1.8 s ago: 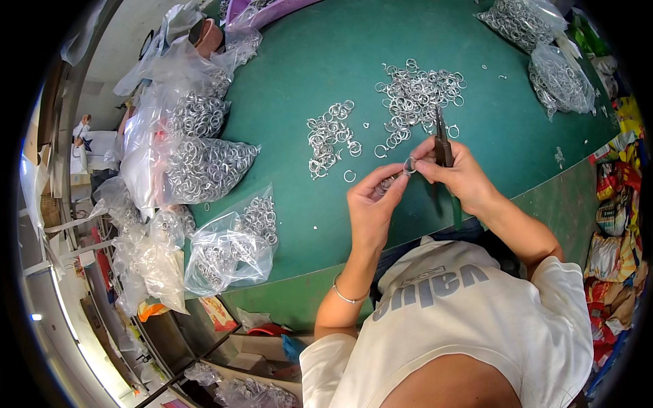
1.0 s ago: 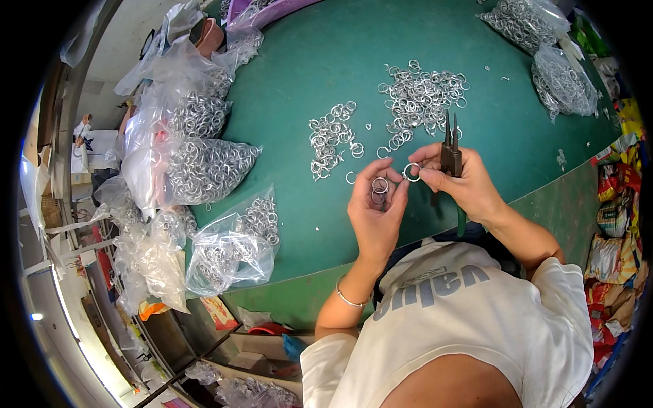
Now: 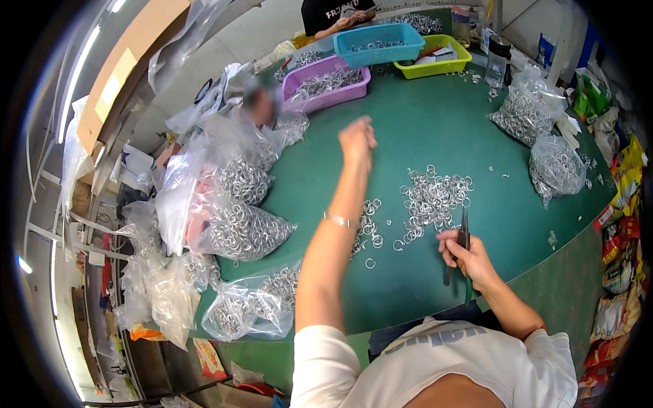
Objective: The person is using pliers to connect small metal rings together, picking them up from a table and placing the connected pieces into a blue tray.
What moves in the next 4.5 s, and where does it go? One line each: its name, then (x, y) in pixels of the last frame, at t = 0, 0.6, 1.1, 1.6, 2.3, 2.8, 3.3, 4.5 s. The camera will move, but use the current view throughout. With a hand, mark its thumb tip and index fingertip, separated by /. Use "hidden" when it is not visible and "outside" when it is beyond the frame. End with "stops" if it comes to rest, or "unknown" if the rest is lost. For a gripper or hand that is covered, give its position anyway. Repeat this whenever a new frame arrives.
green-handled pliers: (463, 241) (437, 259) (431, 255) (432, 262) (437, 259) (422, 276) (421, 271) (443, 261)
metal ring with small fitting: (419, 259) (415, 265) (410, 261) (412, 261) (419, 270) (394, 266) (417, 271) (425, 277)
left hand: (362, 119)/(370, 119) (414, 268)/(415, 241) (401, 257)/(406, 256) (404, 258)/(412, 256) (416, 273)/(418, 261) (398, 269)/(397, 252) (419, 279)/(416, 262) (419, 275)/(422, 267)
right hand: (448, 241)/(439, 239) (418, 264)/(419, 263) (418, 260)/(420, 270) (413, 271)/(418, 266) (420, 264)/(430, 272) (414, 285)/(429, 276) (419, 275)/(423, 264) (429, 269)/(424, 273)

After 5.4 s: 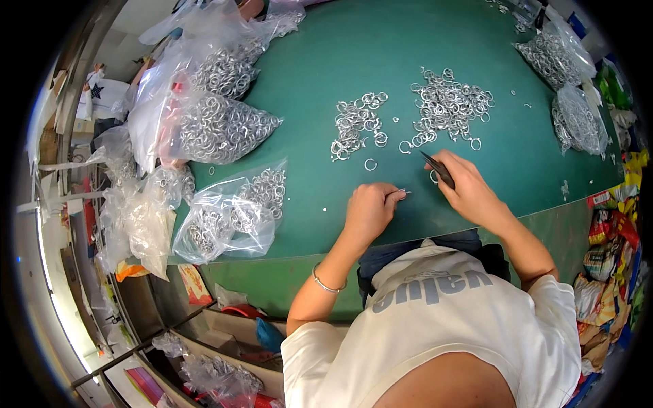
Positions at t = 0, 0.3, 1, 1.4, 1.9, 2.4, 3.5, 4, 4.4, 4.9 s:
green-handled pliers: (444, 173) (405, 152) (423, 89) (426, 134) (405, 146) (369, 137) (425, 108) (479, 95) (492, 102) (469, 116)
metal ring with small fitting: (404, 193) (389, 197) (389, 197) (389, 197) (390, 199) hidden (311, 210) stops
small pile of metal rings: (358, 123) (358, 123) (365, 121) (359, 120) (359, 120) (350, 122) hidden (454, 125) (471, 113) (471, 113)
large pile of metal rings: (451, 103) (451, 103) (461, 101) (452, 98) (452, 98) (452, 98) (462, 90) (466, 80) (479, 82) (479, 82)
single metal ring: (370, 164) (370, 164) (370, 164) (370, 167) (370, 170) hidden (307, 187) stops
tangled cluster of metal rings: hidden hidden hidden hidden hidden hidden hidden hidden (467, 104) (443, 118)
left hand: (401, 195)/(396, 197) (358, 168)/(343, 155) (330, 120)/(336, 111) (390, 157)/(393, 143) (382, 192)/(375, 177) (376, 190)/(380, 171) (359, 132)/(348, 112) (433, 125)/(433, 101) (440, 127)/(435, 105) (438, 124)/(437, 115)
right hand: (437, 177)/(429, 167) (402, 158)/(396, 142) (407, 94)/(410, 95) (416, 139)/(419, 123) (394, 149)/(394, 130) (368, 138)/(358, 122) (424, 112)/(421, 96) (471, 95)/(477, 85) (473, 103)/(474, 104) (447, 118)/(452, 120)

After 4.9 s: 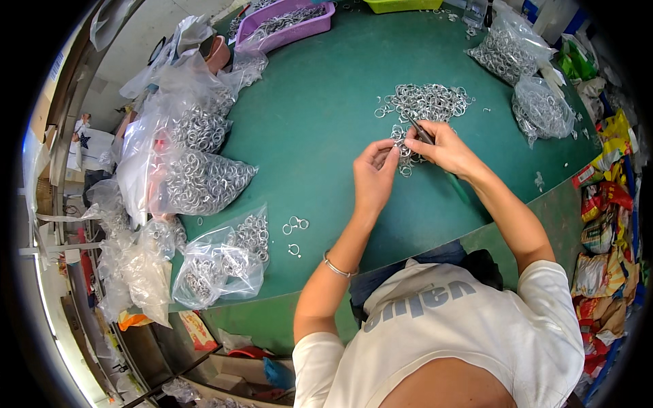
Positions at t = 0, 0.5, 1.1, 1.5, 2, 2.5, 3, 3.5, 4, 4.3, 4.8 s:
green-handled pliers: (425, 137) (415, 136) (408, 145) (400, 164) (399, 153) (404, 151) (395, 170) (395, 183) (401, 184) (414, 183) (404, 169)
tangled cluster of metal rings: (401, 144) (389, 149) (380, 154) (373, 152) (372, 162) (380, 164) (365, 162) (383, 181) (391, 186) (374, 183) (386, 182)
left hand: (397, 151)/(395, 142) (387, 153)/(386, 145) (373, 148)/(373, 142) (362, 152)/(365, 146) (359, 162)/(366, 163) (367, 167)/(367, 161) (367, 170)/(363, 166) (383, 184)/(373, 179) (390, 189)/(388, 178) (362, 176)/(369, 171) (378, 175)/(380, 168)
right hand: (404, 143)/(410, 144) (394, 144)/(401, 143) (388, 152)/(383, 146) (390, 172)/(399, 163) (380, 161)/(382, 160) (383, 159)/(385, 158) (388, 176)/(398, 167) (397, 190)/(399, 176) (405, 189)/(408, 181) (414, 186)/(414, 180) (389, 177)/(389, 182)

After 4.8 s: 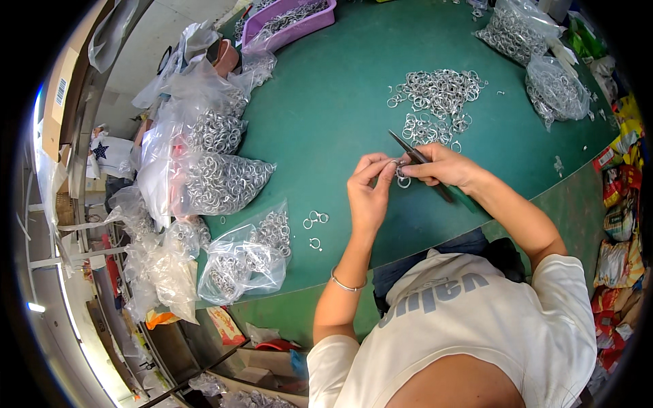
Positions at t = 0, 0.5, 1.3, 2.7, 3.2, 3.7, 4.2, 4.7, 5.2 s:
green-handled pliers: (419, 159) (419, 158) (420, 143) (419, 154) (408, 150) (413, 150) (373, 156) (374, 154) (398, 158)
tangled cluster of metal rings: (402, 172) (399, 167) (388, 161) (398, 163) (402, 168) (392, 160) (381, 175) (369, 177) (388, 181)
left hand: (393, 166)/(395, 159) (391, 165)/(388, 160) (378, 155)/(383, 151) (373, 155)/(374, 150) (383, 156)/(387, 153) (383, 160)/(383, 161) (332, 185)/(331, 184) (352, 186)/(346, 175) (380, 178)/(376, 169)
right hand: (404, 167)/(405, 173) (406, 157)/(414, 155) (401, 149)/(400, 149) (402, 157)/(407, 150) (394, 156)/(396, 163) (396, 154)/(403, 151) (358, 168)/(363, 170) (361, 169)/(358, 171) (382, 168)/(382, 163)

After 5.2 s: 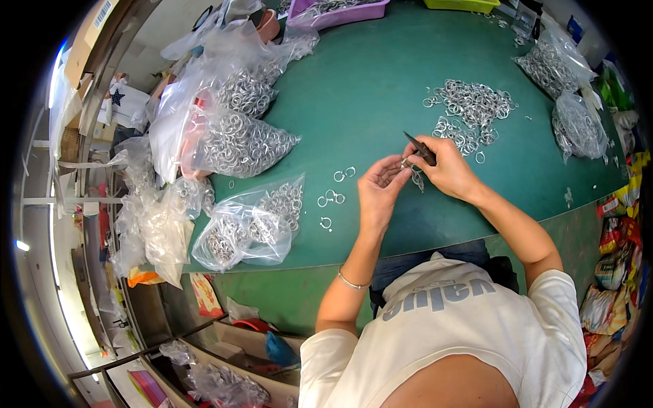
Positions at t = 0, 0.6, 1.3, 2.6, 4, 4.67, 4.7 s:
green-handled pliers: (426, 154) (422, 171) (426, 183) (438, 170) (403, 160) (441, 155) (441, 156)
tangled cluster of metal rings: (413, 173) (402, 163) (415, 182) (419, 180) (413, 187) (425, 167) (424, 169)
left hand: (406, 169)/(404, 160) (399, 168)/(395, 164) (418, 188)/(406, 169) (407, 175)/(410, 167) (351, 176)/(350, 171) (410, 186)/(405, 169) (413, 185)/(408, 166)
right hand: (410, 160)/(411, 156) (415, 178)/(426, 169) (431, 186)/(433, 180) (422, 172)/(429, 170) (397, 168)/(396, 168) (427, 166)/(431, 164) (427, 167)/(430, 167)

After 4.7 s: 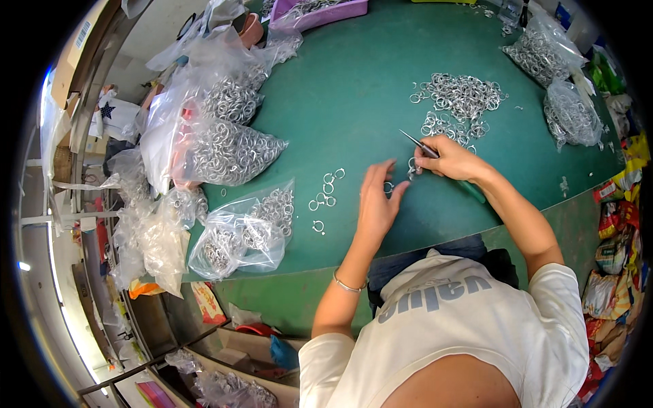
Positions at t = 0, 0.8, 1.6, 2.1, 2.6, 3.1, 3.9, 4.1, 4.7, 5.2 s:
green-handled pliers: (431, 152) (436, 164) (423, 181) (428, 186) (447, 167) (445, 164) (437, 162) (436, 163) (432, 167) (425, 185)
tangled cluster of metal rings: (413, 166) (401, 169) (410, 181) (418, 183) (411, 180) (420, 181) (411, 178) (409, 174) (399, 167) (399, 175)
left hand: (403, 183)/(397, 164) (398, 172)/(396, 166) (418, 185)/(412, 179) (422, 190)/(416, 175) (405, 173)/(411, 170) (407, 179)/(408, 174) (400, 181)/(397, 166) (406, 181)/(405, 171) (394, 173)/(394, 166) (399, 184)/(394, 179)
right hand: (416, 164)/(420, 164) (418, 173)/(424, 179) (422, 189)/(426, 177) (426, 194)/(436, 182) (431, 173)/(426, 180) (423, 173)/(423, 176) (415, 167)/(413, 170) (413, 171)/(411, 173) (416, 175)/(425, 176) (414, 194)/(430, 183)

